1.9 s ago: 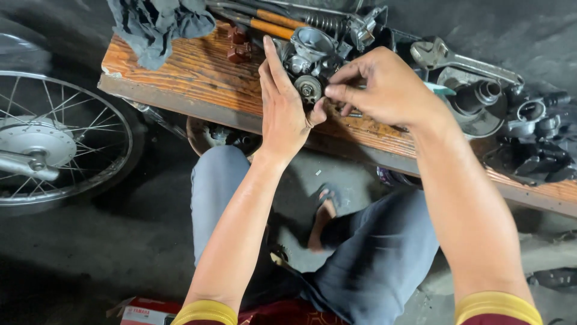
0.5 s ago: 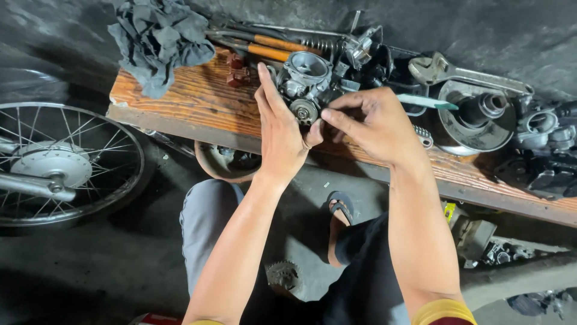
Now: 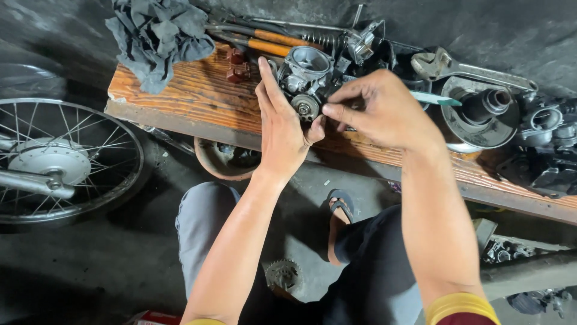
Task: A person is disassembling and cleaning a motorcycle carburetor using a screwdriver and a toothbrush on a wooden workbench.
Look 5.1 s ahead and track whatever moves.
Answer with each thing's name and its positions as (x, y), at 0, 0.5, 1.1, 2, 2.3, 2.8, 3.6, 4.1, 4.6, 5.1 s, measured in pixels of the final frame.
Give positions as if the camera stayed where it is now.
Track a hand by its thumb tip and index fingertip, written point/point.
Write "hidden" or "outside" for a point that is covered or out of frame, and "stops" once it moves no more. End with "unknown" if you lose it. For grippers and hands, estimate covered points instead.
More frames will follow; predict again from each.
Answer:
screwdriver with stars-and-stripes handle: hidden hidden (388, 122) (356, 142) (355, 145) (356, 145) (356, 145) (353, 149) (340, 159) (338, 160)
left hand: (329, 116)/(260, 64) (329, 113)/(261, 64) (326, 110)/(260, 65) (328, 109)/(261, 65) (327, 111)/(261, 65) (328, 110)/(260, 65) (326, 108)/(259, 66) (325, 114)/(260, 66) (320, 128)/(262, 67) (319, 127)/(261, 68)
right hand: (323, 114)/(323, 112) (328, 111)/(329, 105) (394, 130)/(403, 117) (367, 154)/(363, 159) (365, 157)/(361, 162) (367, 156)/(362, 164) (368, 155)/(362, 167) (365, 158)/(357, 169) (352, 166)/(332, 177) (351, 167)/(330, 177)

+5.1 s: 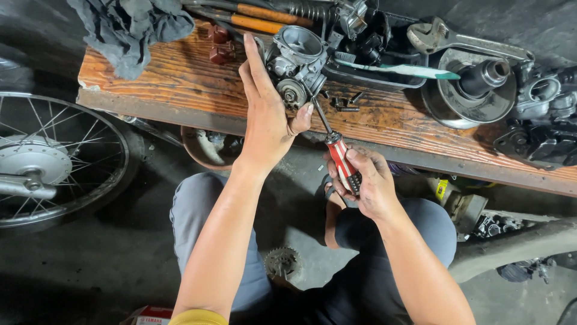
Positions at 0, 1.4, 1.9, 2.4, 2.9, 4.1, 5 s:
screwdriver with stars-and-stripes handle: (334, 142) (361, 120) (387, 110) (393, 110) (416, 110) stops
left hand: (313, 107)/(247, 44) (323, 88)/(246, 42) (322, 86)/(243, 43) (322, 88)/(245, 45) stops
right hand: (348, 149)/(326, 161) (362, 133)/(377, 118) (384, 124)/(399, 102) (367, 100)/(364, 94) (319, 85)/(320, 89) (318, 92)/(319, 89) (319, 92)/(316, 96)

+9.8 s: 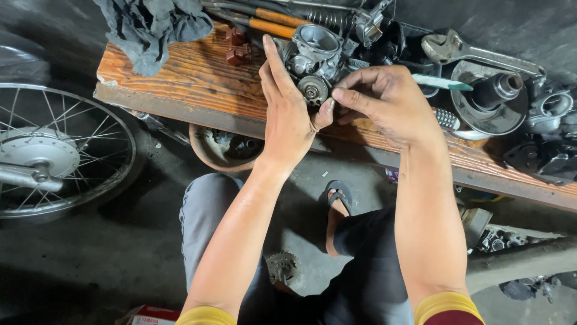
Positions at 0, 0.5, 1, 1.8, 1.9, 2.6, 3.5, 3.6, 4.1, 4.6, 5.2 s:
small metal adjustment screw: hidden hidden hidden hidden hidden hidden (357, 81) (361, 82) (381, 89) (392, 114) (403, 122)
left hand: (338, 97)/(264, 44) (338, 96)/(264, 45) (337, 98)/(265, 44) (337, 95)/(264, 42) (337, 96)/(263, 44) (338, 96)/(265, 44) (336, 101)/(265, 39) (330, 101)/(263, 39) (307, 101)/(327, 97) (364, 120)/(372, 111) (369, 117)/(371, 118)
right hand: (333, 95)/(332, 98) (333, 94)/(334, 99) (332, 95)/(329, 102) (335, 93)/(332, 102) (335, 94)/(332, 100) (332, 94)/(327, 101) (361, 93)/(363, 91) (364, 95)/(370, 91) (387, 97)/(394, 96) (401, 125)/(403, 117) (411, 133)/(415, 124)

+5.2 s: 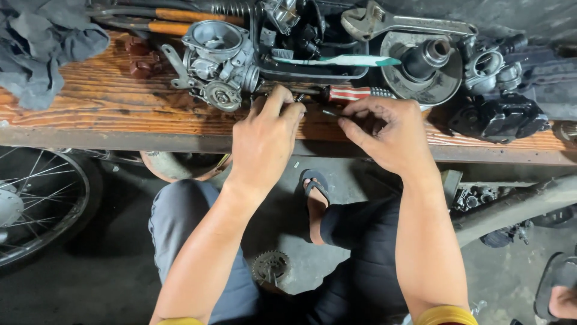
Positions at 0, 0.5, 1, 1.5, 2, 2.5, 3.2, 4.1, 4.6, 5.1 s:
green and white toothbrush: (339, 60) (339, 60) (339, 60) (358, 62) (384, 55) (373, 56) (387, 54) (372, 63) (398, 54) (367, 66)
small metal adjustment screw: (332, 113) (337, 107) (303, 89) (305, 81) (300, 73) (301, 75) (305, 74) (300, 82) (300, 74) (302, 76)
left hand: (296, 113)/(299, 114) (324, 111)/(322, 99) (309, 98)/(318, 86) (307, 95)/(313, 73) (297, 86)/(306, 67) (296, 83)/(307, 73) (305, 86)/(306, 73) (296, 86)/(307, 74) (294, 87)/(302, 64) (295, 87)/(311, 62)
right hand: (342, 123)/(345, 113) (347, 117)/(350, 108) (382, 66)/(385, 56) (387, 52)/(376, 50) (445, 36)/(418, 48) (428, 35)/(417, 44) (448, 31)/(436, 38) (430, 38)/(418, 48) (462, 36)/(449, 41) (423, 42)/(413, 51)

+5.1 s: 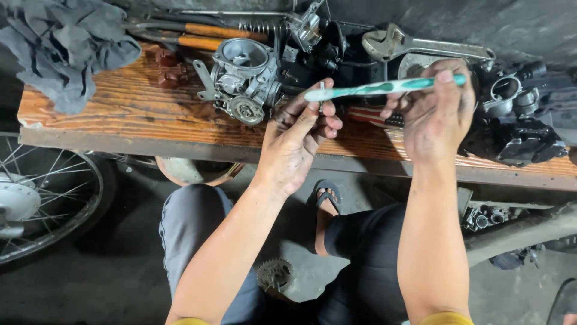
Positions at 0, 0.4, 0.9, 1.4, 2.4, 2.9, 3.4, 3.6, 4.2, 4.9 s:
green and white toothbrush: (386, 88) (397, 83) (391, 74) (359, 85) stops
small metal adjustment screw: (322, 95) (319, 93) (325, 98) (354, 92) (337, 132) (334, 127) (343, 124) (346, 122) (357, 118) (362, 115)
small coil spring: hidden hidden hidden hidden hidden hidden (341, 112) (341, 111) (330, 105) (342, 113)
left hand: (316, 105)/(331, 82) (315, 106)/(319, 83) (325, 114)/(329, 86) (355, 98)/(353, 89) (304, 133)/(314, 128) (312, 123)/(323, 112) (342, 119)/(347, 105) (340, 119)/(340, 100) (320, 115)/(321, 98) (336, 123)/(333, 105)
right hand: (442, 69)/(431, 76) (459, 64)/(445, 74) (436, 68)/(429, 72) (377, 111)/(378, 93) (338, 135)/(340, 132) (336, 133)/(338, 131) (337, 134)/(342, 130) (335, 137)/(343, 135) (364, 118)/(369, 111) (369, 119)/(381, 112)

